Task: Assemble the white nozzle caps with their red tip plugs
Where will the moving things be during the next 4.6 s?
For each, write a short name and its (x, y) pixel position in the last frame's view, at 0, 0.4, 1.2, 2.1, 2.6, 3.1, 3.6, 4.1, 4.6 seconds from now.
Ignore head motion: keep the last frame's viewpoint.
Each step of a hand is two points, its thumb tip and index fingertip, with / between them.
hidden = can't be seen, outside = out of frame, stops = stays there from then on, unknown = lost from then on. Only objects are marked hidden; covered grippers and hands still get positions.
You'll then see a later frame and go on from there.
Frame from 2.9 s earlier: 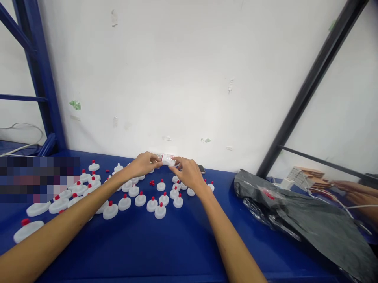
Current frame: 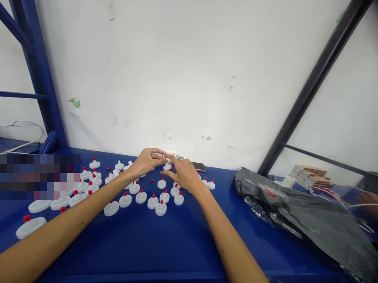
white nozzle cap: (168, 164) (164, 168) (157, 175) (158, 179) stops
left hand: (169, 160)/(167, 157) (163, 162)/(160, 162) (162, 171)/(159, 170) (159, 170)/(158, 166) unknown
right hand: (162, 171)/(165, 156) (170, 161)/(170, 152) (168, 164)/(168, 156) (167, 165)/(168, 157) (166, 167)/(167, 161) (164, 168)/(165, 160) (165, 169)/(167, 161) (163, 169)/(165, 156) (162, 169)/(163, 157)

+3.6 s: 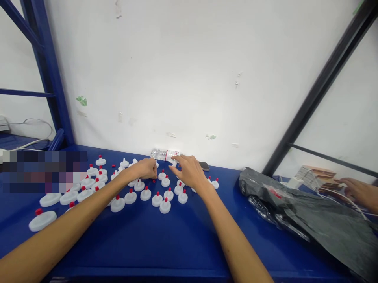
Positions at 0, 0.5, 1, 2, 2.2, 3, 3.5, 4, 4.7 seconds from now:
white nozzle cap: (174, 163) (171, 160) (174, 163) (173, 164) (171, 157) (159, 173) stops
left hand: (161, 176)/(156, 175) (168, 156)/(167, 156) (173, 159)/(171, 155) (174, 159)/(172, 157) (170, 155)/(167, 153) (165, 168)/(163, 165) (155, 165)/(150, 164) (168, 158)/(163, 162) (161, 177)/(156, 177)
right hand: (170, 167)/(171, 159) (168, 167)/(169, 154) (166, 167)/(167, 155) (164, 170)/(168, 156) (167, 164)/(171, 150) (170, 164)/(172, 156) stops

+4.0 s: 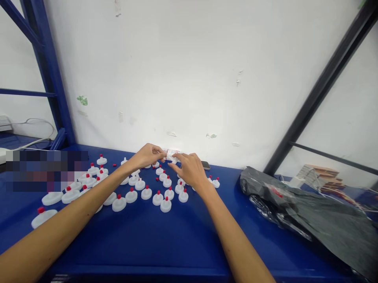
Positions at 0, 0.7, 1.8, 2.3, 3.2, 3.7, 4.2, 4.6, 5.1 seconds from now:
white nozzle cap: (175, 160) (174, 161) (174, 161) (174, 162) (148, 172) (150, 177) stops
left hand: (168, 157)/(163, 161) (161, 176)/(156, 176) (173, 160)/(172, 158) (174, 158)/(173, 152) (157, 167)/(152, 168) (158, 172)/(155, 170) (147, 165)/(143, 161) (165, 157)/(155, 164) (152, 157)/(147, 159)
right hand: (169, 164)/(172, 157) (170, 166)/(172, 157) (167, 167)/(168, 152) (166, 165)/(169, 157) (170, 159)/(169, 151) (170, 160)/(169, 154) (169, 161)/(169, 155) (163, 167)/(167, 155) (162, 165)/(163, 157)

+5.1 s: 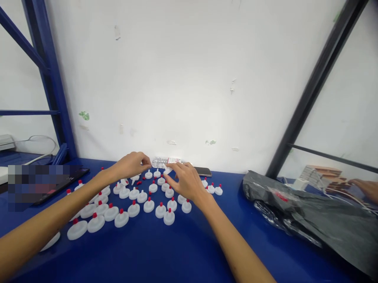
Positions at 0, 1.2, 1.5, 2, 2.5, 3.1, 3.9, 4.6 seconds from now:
white nozzle cap: (168, 169) (166, 173) (164, 174) (164, 175) (164, 175) (158, 179) (159, 179) (176, 175)
left hand: (154, 167)/(149, 169) (142, 185)/(140, 184) (141, 181)/(139, 180) (139, 190)/(135, 189) (144, 185)/(140, 185) (155, 171)/(154, 172) (159, 171)/(158, 167) (152, 167)/(150, 168)
right hand: (165, 175)/(165, 167) (164, 177)/(164, 169) (164, 178)/(163, 171) (163, 179)/(163, 172) (163, 180)/(162, 172) (156, 185)/(156, 177) (157, 183)/(155, 170) (172, 177)/(173, 170)

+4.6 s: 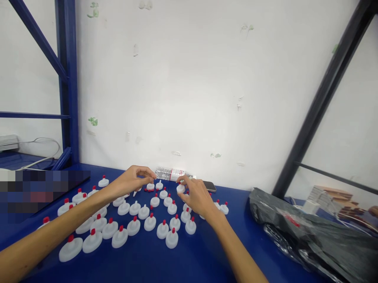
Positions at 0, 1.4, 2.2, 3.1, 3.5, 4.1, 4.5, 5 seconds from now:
white nozzle cap: (181, 189) (179, 203) hidden hidden hidden hidden hidden hidden
white nozzle cap: hidden (150, 198) (175, 188) (172, 190) (169, 192) (169, 191) (168, 191) (167, 193)
left hand: (157, 179)/(154, 180) (155, 194)/(150, 196) (147, 204)/(151, 209) (150, 207)/(153, 211) (161, 190)/(164, 190) (165, 188)/(167, 183) (167, 187)/(159, 178) (167, 185)/(164, 175)
right hand: (176, 191)/(178, 183) (176, 196)/(177, 192) (173, 193)/(174, 184) (170, 196)/(170, 185) (168, 199)/(166, 188) (167, 196)/(166, 176) (163, 195)/(159, 181) (161, 198)/(160, 183)

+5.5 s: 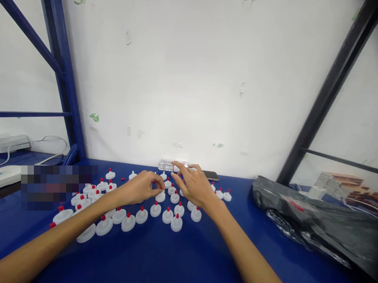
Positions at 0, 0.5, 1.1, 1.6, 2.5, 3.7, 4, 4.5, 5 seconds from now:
white nozzle cap: hidden hidden (162, 177) (169, 179) (168, 183) (173, 179) (172, 180) stops
left hand: (162, 190)/(164, 194) (156, 181)/(152, 185) (161, 169)/(148, 181) (151, 178)/(151, 179) (148, 186)/(147, 183) (168, 173)/(167, 174) (169, 173)/(167, 174) (170, 171)/(166, 167) (173, 175)/(169, 164)
right hand: (173, 175)/(171, 163) (172, 176)/(170, 168) (163, 186)/(166, 175) (167, 184)/(170, 174) (166, 187)/(169, 176) (170, 183)/(175, 180) (169, 184)/(174, 180) (166, 184)/(165, 166) (167, 186)/(165, 172)

